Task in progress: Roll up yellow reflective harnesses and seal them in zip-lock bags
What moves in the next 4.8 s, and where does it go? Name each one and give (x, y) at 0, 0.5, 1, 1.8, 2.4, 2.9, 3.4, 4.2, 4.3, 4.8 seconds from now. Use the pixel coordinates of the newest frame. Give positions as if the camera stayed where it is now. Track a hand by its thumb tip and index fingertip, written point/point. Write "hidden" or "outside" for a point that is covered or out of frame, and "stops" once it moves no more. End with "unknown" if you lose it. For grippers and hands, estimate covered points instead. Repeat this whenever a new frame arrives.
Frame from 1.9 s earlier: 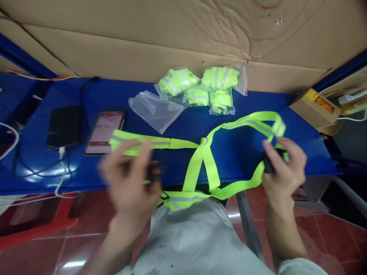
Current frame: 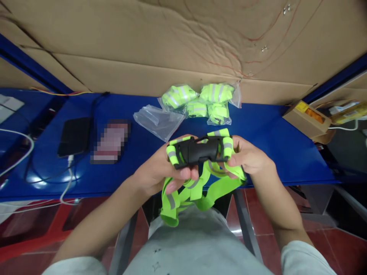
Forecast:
yellow reflective harness with black buckle: (201, 168) (203, 187) (204, 168) (201, 171) (194, 158) (187, 151) (184, 152) (194, 143) (195, 143) (185, 143)
left hand: (193, 175)/(202, 148) (186, 212)/(203, 220) (218, 195)/(216, 158) (217, 184)/(214, 162) (201, 137)/(213, 138) (203, 143)/(200, 143) (192, 126)/(199, 127) (202, 145)/(206, 141) (202, 147)/(208, 145) (190, 122)/(198, 121)
right hand: (227, 165)/(216, 163) (231, 176)/(224, 192) unknown

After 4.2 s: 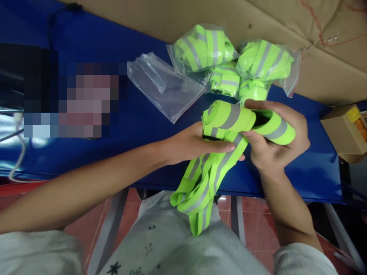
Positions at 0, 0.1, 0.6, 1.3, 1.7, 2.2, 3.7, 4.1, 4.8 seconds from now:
yellow reflective harness with black buckle: (227, 145) (229, 146) (209, 139) (181, 80) (185, 83) (182, 69) (207, 98) (214, 134) (223, 131)
left hand: (241, 152)/(243, 145) (241, 156)/(245, 153) (232, 109)/(235, 105) (168, 33)/(208, 49) (178, 35)/(209, 56) (163, 15)/(206, 40) (225, 90)/(232, 98) (237, 158)/(250, 146) (235, 144)/(243, 136)
right hand: (244, 128)/(260, 102) (251, 130)/(263, 105) (226, 135)/(208, 127) (237, 166)/(235, 155) (223, 168)/(224, 155) (222, 148)/(220, 137) (260, 171)/(301, 105) (227, 139)/(220, 114) (243, 111)/(242, 72)

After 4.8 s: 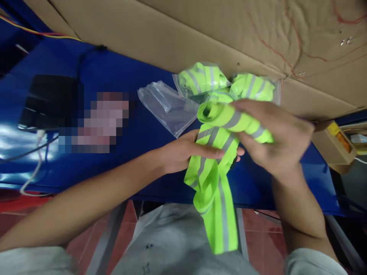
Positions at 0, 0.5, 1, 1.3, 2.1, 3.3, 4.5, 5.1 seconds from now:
yellow reflective harness with black buckle: (221, 145) (216, 143) (226, 142) (217, 144) (225, 140) (212, 126) (241, 134) (228, 147)
clear zip-lock bag: (168, 107) (168, 107) (168, 107) (168, 107) (168, 107) (168, 107) (188, 141) (191, 141)
left hand: (231, 156)/(237, 149) (229, 147)/(227, 140) (231, 152)/(234, 153) (228, 137)/(239, 141) (232, 157)/(232, 151) (227, 136)/(222, 125) (205, 171)/(216, 134) (212, 164)/(226, 124)
right hand: (235, 130)/(232, 105) (237, 151)/(236, 109) (227, 141)/(232, 123) (227, 147)/(217, 136) (228, 142)/(225, 128) (222, 147)/(228, 115) (246, 128)/(239, 120) (226, 143)/(228, 139)

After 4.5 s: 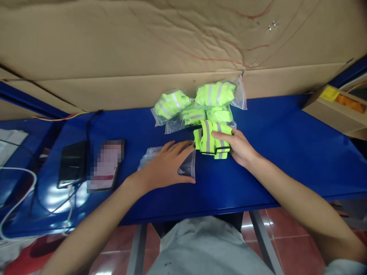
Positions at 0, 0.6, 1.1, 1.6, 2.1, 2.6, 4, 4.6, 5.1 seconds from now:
yellow reflective harness with black buckle: (213, 139) (208, 154) (209, 153) (209, 151) (202, 154) (201, 167) (195, 175) (193, 173) (194, 177)
clear zip-lock bag: (167, 161) (165, 161) (168, 160) (168, 158) (164, 161) (165, 184) (161, 187) (159, 184) (158, 188)
left hand: (195, 182)/(196, 145) (200, 174)/(193, 136) (202, 178)/(201, 141) (203, 171)/(201, 136) (205, 177)/(203, 138) (202, 184)/(198, 160) (198, 163)/(198, 152) (197, 162)/(198, 147) (196, 158)/(189, 169)
right hand: (211, 133)/(210, 126) (203, 151)/(208, 146) (202, 151)/(205, 141) (202, 151)/(208, 140) (197, 163)/(196, 143) (199, 178)/(198, 160) (200, 161)/(197, 164) (200, 160)/(198, 157) (199, 158)/(198, 158)

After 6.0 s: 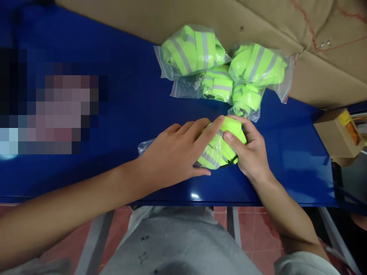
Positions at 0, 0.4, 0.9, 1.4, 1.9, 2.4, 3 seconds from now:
yellow reflective harness with black buckle: (221, 143) (220, 143) (221, 141) (221, 139) (222, 139) (220, 136) (207, 153)
clear zip-lock bag: (182, 153) (183, 155) (181, 155) (182, 148) (183, 146) (186, 144) (176, 152)
left hand: (206, 165)/(220, 119) (209, 165)/(222, 121) (205, 169)/(222, 119) (204, 162)/(228, 123) (203, 163)/(228, 124) (212, 157)/(222, 117) (206, 166)/(223, 120)
right hand: (221, 134)/(226, 120) (222, 161)/(222, 117) (223, 153)/(232, 126) (225, 142)/(230, 121) (224, 138)/(228, 121) (210, 152)/(225, 116) (212, 156)/(207, 148)

